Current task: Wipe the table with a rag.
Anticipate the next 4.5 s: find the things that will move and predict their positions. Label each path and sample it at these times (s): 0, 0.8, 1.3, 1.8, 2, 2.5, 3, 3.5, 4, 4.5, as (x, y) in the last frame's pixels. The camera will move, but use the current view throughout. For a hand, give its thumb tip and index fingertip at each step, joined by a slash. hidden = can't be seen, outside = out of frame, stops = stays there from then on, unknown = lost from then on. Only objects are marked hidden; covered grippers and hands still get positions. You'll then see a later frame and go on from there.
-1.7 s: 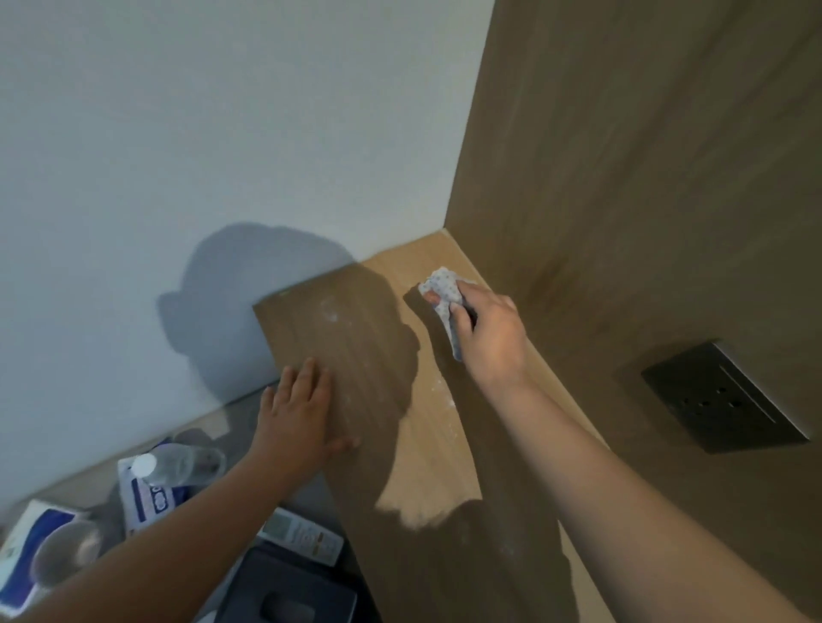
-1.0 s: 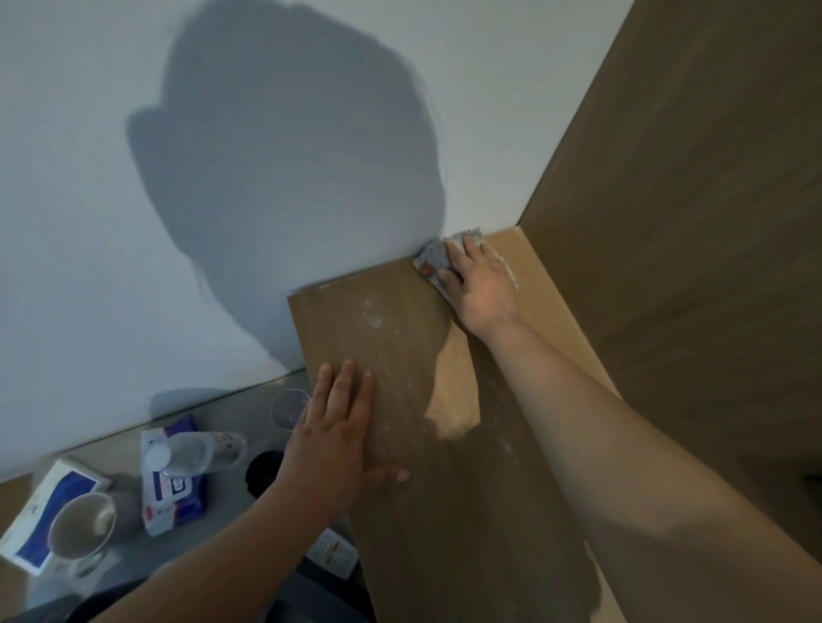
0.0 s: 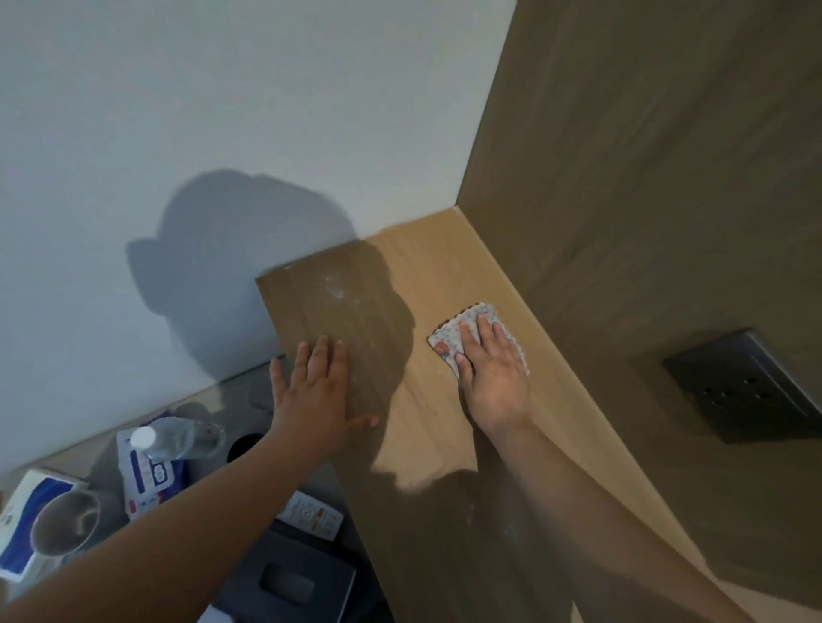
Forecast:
grey speckled rag: (473, 337) (578, 492) (642, 601) (615, 580) (547, 498) (433, 338) (381, 245) (373, 262) (412, 328) (462, 406)
left hand: (381, 408)/(338, 334) (445, 561)/(441, 469) (439, 595)/(439, 481) (430, 593)/(431, 487) (411, 546)/(394, 452) (343, 424)/(306, 354) (371, 416)/(303, 328) (370, 416)/(304, 326) (368, 417)/(303, 328) (383, 464)/(353, 388)
right hand: (462, 353)/(466, 321) (564, 515)/(573, 473) (618, 617)/(636, 577) (632, 600)/(634, 565) (562, 515)/(565, 485) (450, 343)/(447, 323) (390, 243)/(384, 237) (374, 275)/(370, 250) (411, 345)/(407, 315) (460, 428)/(461, 393)

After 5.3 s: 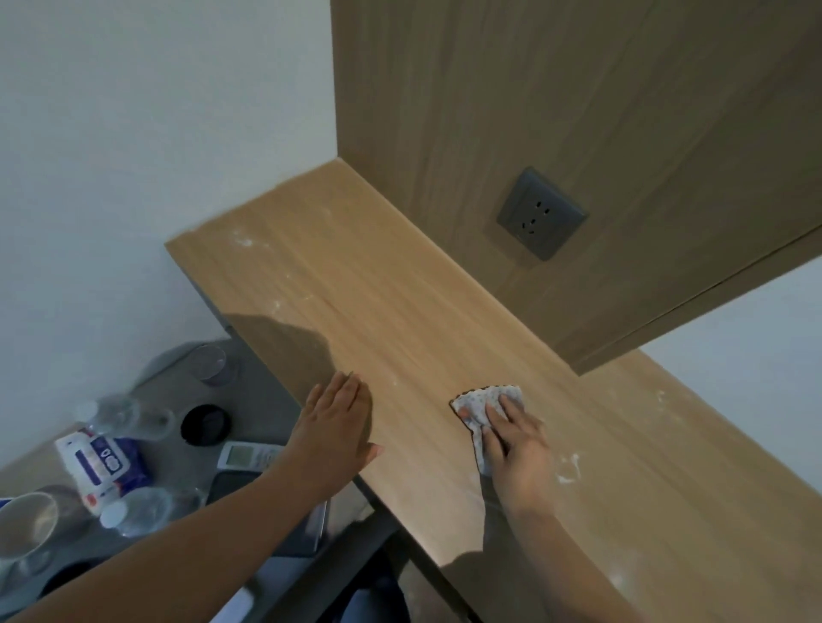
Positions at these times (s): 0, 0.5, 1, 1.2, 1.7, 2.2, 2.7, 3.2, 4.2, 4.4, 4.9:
grey speckled rag: (485, 414) (431, 320) (327, 192) (310, 172) (327, 199) (397, 260) (498, 365) (498, 382) (251, 190) (243, 212) (270, 221)
left hand: (387, 434)/(366, 369) (328, 387)/(301, 330) (292, 340)/(232, 279) (302, 348)/(238, 281) (303, 353)/(240, 284) (309, 348)/(252, 290) (362, 415)/(322, 343) (348, 433)/(307, 358) (269, 344)/(217, 296) stops
right hand: (486, 431)/(486, 411) (435, 329)/(440, 313) (335, 203)/(334, 178) (318, 180)/(321, 156) (315, 217)/(316, 195) (383, 280)/(387, 255) (479, 387)/(489, 356) (490, 407)/(495, 381) (251, 202)/(262, 188) (241, 221)/(246, 209) (266, 238)/(267, 215)

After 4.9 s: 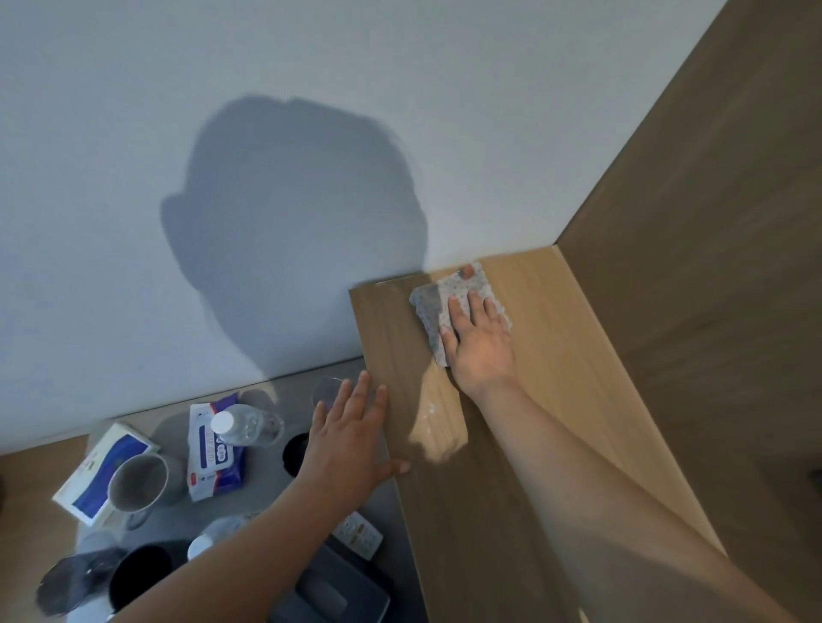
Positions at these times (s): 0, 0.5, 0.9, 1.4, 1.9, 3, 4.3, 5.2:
grey speckled rag: (457, 303) (499, 404) (533, 497) outside outside (404, 324) (407, 383) outside
left hand: (410, 453)/(380, 374) (409, 481)/(391, 401) (417, 548)/(404, 453) outside/(439, 546) outside/(452, 606) (341, 466)/(316, 387) (335, 480)/(320, 430) outside/(335, 607)
right hand: (447, 322)/(456, 293) (486, 426)/(500, 388) (520, 522)/(534, 474) outside outside (413, 319)/(422, 312) (416, 401)/(417, 386) outside

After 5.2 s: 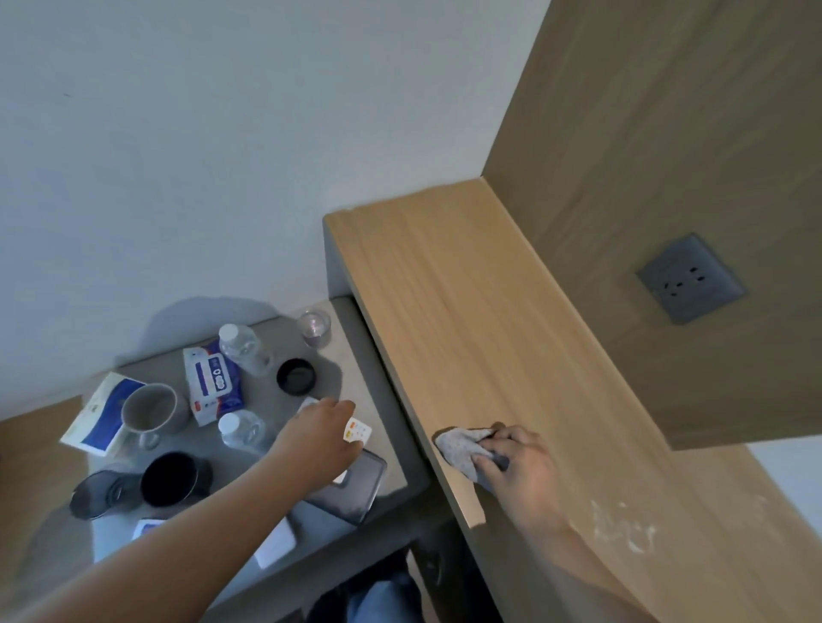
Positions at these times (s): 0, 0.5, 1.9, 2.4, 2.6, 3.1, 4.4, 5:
grey speckled rag: (466, 451) (399, 325) (360, 296) (407, 396) (430, 444) (487, 523) (537, 538) (457, 396)
left hand: (359, 435)/(350, 418) (321, 406)/(315, 377) (305, 359)/(293, 335) (319, 402)/(316, 367) (341, 422)/(342, 385) (424, 423)/(425, 385) (443, 395)/(445, 359) (411, 365)/(411, 339)
right hand: (478, 459)/(478, 455) (413, 327)/(413, 317) (362, 312)/(361, 303) (408, 415)/(405, 404) (429, 465)/(427, 452) (502, 528)/(499, 519) (531, 553)/(548, 539) (447, 414)/(472, 385)

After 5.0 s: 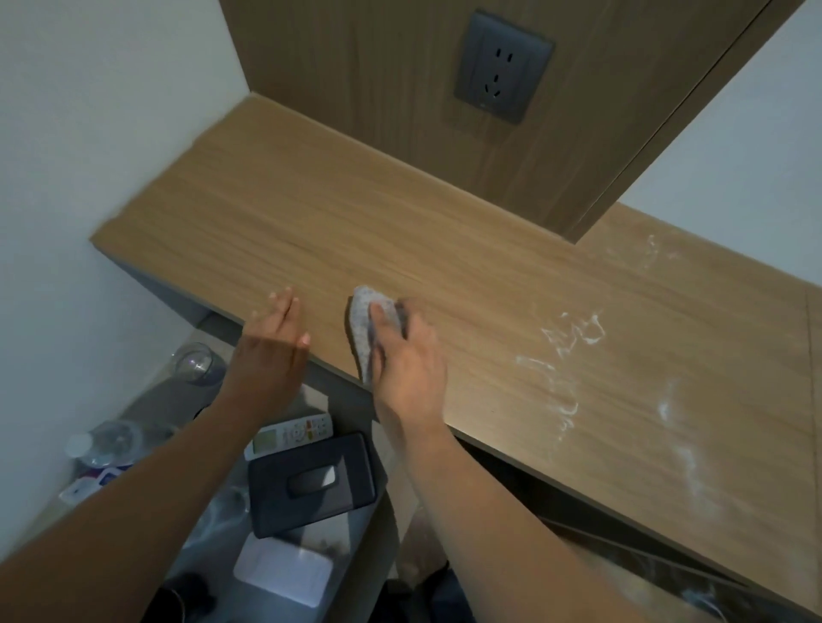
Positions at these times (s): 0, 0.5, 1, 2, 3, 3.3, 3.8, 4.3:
grey speckled rag: (371, 328) (444, 372) (550, 360) (329, 303) (530, 436) (569, 356) (560, 260) (546, 248)
left hand: (306, 331)/(292, 307) (345, 351)/(333, 313) (467, 352)/(457, 305) (279, 380)/(284, 365) (410, 384)/(411, 364) (452, 357)/(447, 343) (462, 338)/(448, 328) (463, 336)/(447, 322)
right hand: (374, 350)/(378, 307) (447, 395)/(451, 359) (566, 380)/(564, 347) (336, 295)/(323, 281) (533, 443)/(523, 418) (584, 362)/(582, 334) (585, 262)/(569, 248) (551, 254)/(549, 245)

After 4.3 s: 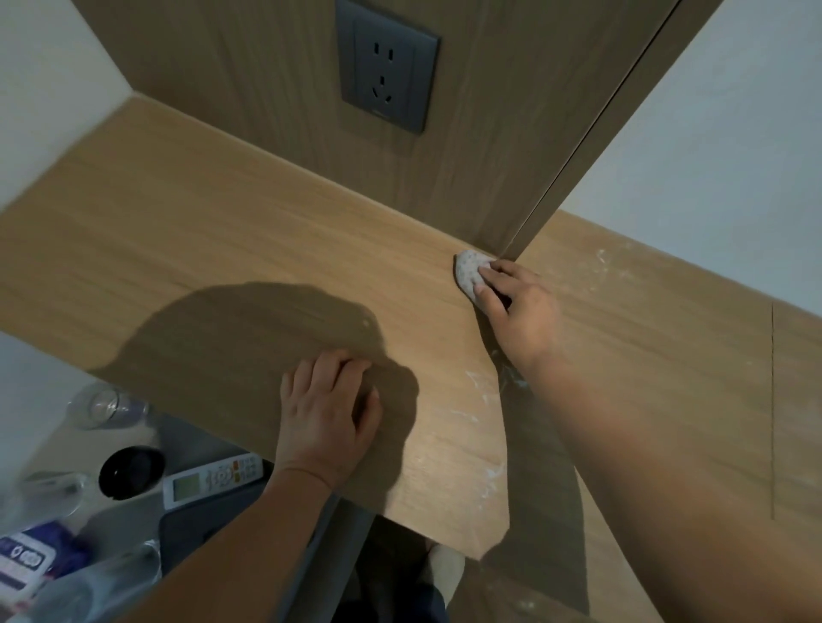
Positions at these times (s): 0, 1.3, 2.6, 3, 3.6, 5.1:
grey speckled rag: (475, 274) (426, 579) (563, 223) (545, 231) (523, 315) (471, 605)
left hand: (371, 388)/(359, 368) (367, 386)/(362, 372) (456, 344)/(446, 325) (458, 344)/(447, 326) (460, 344)/(447, 328) (420, 455)/(411, 425)
right hand: (479, 282)/(480, 268) (446, 579)/(434, 551) (575, 219)/(565, 208) (550, 224)/(543, 217) (524, 327)/(518, 309) (486, 595)/(476, 572)

